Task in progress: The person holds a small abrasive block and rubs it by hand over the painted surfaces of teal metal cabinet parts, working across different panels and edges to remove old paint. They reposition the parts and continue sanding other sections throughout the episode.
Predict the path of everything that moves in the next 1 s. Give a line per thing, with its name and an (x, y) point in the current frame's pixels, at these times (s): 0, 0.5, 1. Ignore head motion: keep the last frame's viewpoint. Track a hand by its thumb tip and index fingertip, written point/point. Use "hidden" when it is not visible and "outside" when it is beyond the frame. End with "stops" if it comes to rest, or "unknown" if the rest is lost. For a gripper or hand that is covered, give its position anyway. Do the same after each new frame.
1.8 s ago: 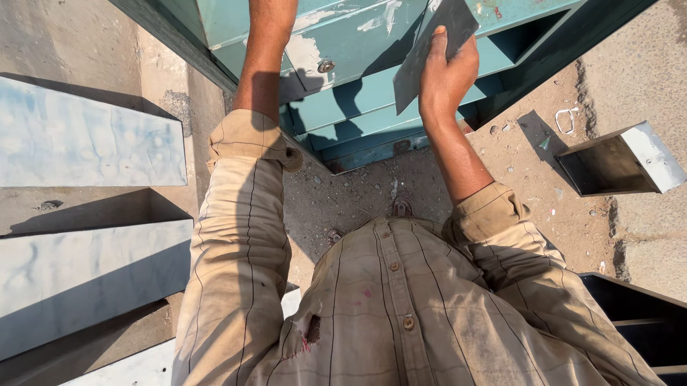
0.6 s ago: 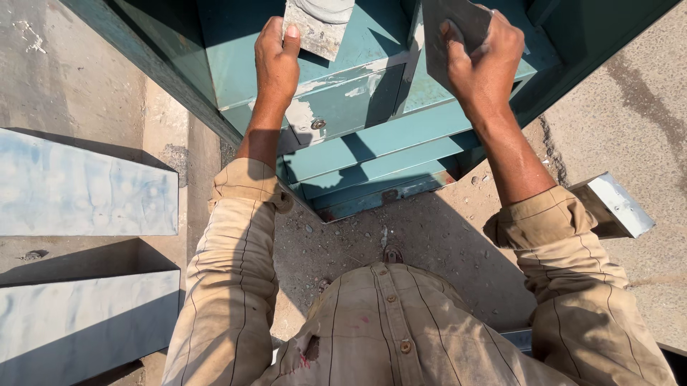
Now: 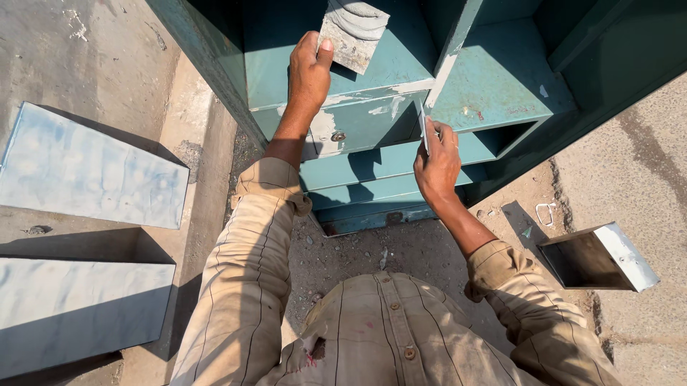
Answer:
large gray metal scraper plate: (425, 129) (434, 113) (387, 159)
small metal blade with gray putty: (352, 34) (357, 45) (351, 62)
left hand: (330, 38)/(326, 49) (333, 36)/(330, 33) (328, 51)/(323, 60)
right hand: (430, 140)/(433, 107) (432, 114)/(435, 115) (388, 158)/(391, 160)

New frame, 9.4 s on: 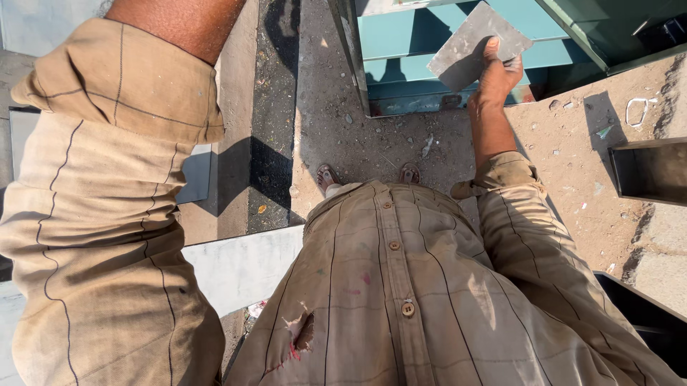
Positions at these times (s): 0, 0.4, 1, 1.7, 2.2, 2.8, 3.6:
large gray metal scraper plate: (479, 47) (439, 56) hidden hidden hidden hidden hidden
right hand: (486, 23)/(492, 19) (457, 26)/(461, 18) unknown

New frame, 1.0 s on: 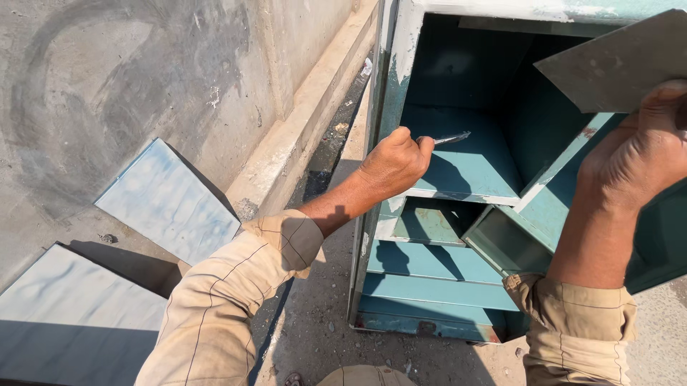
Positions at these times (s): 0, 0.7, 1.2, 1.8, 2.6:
large gray metal scraper plate: (623, 64) (519, 53) (446, 64) (416, 119) (434, 99)
small metal blade with gray putty: (449, 139) (419, 136) (423, 152) (421, 149) hidden
left hand: (414, 143)/(406, 155) (398, 162)/(397, 159) (414, 145)/(408, 151) (424, 155)/(415, 155) (439, 167)/(426, 151)
right hand: (639, 92)/(649, 89) (540, 51)/(602, 34) (472, 20)/(505, 13) (422, 121)/(431, 119) (406, 132)/(384, 111)

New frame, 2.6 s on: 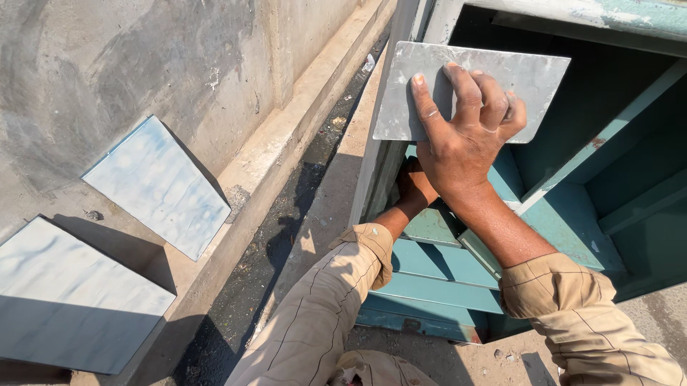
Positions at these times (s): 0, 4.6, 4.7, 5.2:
large gray metal scraper plate: (470, 93) (534, 38) (461, 64) (463, 58)
small metal blade with gray putty: hidden (456, 156) (450, 165) (457, 170)
left hand: (455, 167)/(443, 150) (443, 156)/(437, 157) (440, 159)/(435, 154) (452, 159)/(447, 152)
right hand: (434, 126)/(417, 100) outside (475, 43)/outside (467, 50)/(488, 63)

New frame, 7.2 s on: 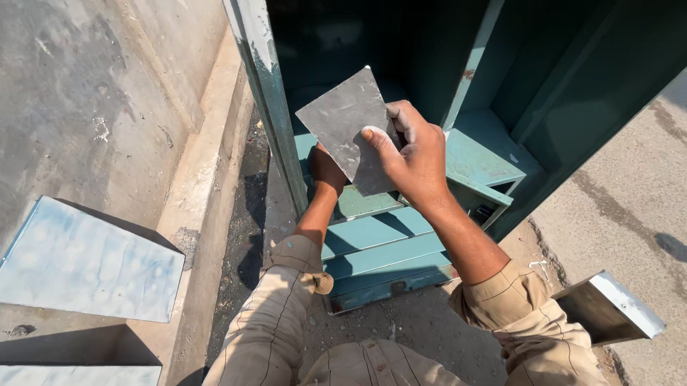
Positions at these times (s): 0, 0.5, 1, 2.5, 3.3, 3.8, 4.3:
large gray metal scraper plate: (352, 129) (534, 82) (344, 28) (398, 263) (398, 243) (400, 257) (375, 270)
small metal blade with gray putty: (359, 134) (363, 137) (361, 269) (373, 190) (364, 186) stops
small teal locker door with keyhole: (478, 202) (478, 202) (478, 202) (456, 218) (457, 222) (455, 224) (455, 227)
left hand: (351, 147)/(344, 146) (354, 149)/(358, 156) (351, 260)/(353, 270) (361, 195)/(369, 195) (352, 197)/(363, 205) stops
right hand: (367, 137)/(378, 126) (544, 103)/(545, 102) (370, 34)/(383, 26) (398, 273)/(400, 260) (388, 259)/(389, 257) (386, 270)/(392, 252) (366, 295)/(374, 276)

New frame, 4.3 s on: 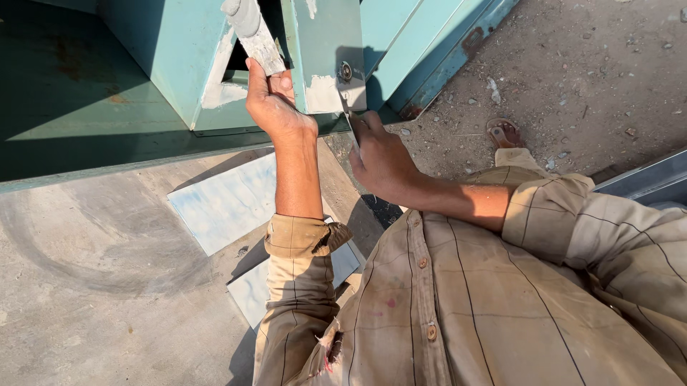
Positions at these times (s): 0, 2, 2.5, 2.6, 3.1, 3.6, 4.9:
large gray metal scraper plate: (349, 118) (347, 119) (354, 119) (362, 110) (356, 117) (364, 107) (369, 124)
small metal blade with gray putty: (253, 34) hidden hidden (281, 79) (271, 72) (273, 71) (299, 68)
small teal locker door with keyhole: (327, 45) hidden (315, 88) (317, 78) (311, 69) (313, 68) (335, 65)
right hand: (356, 154)/(353, 126) (352, 114)/(349, 120) (354, 113)/(350, 117) (359, 107)/(353, 110) (355, 108)/(353, 106) (359, 105)/(357, 106) (372, 138)/(368, 114)

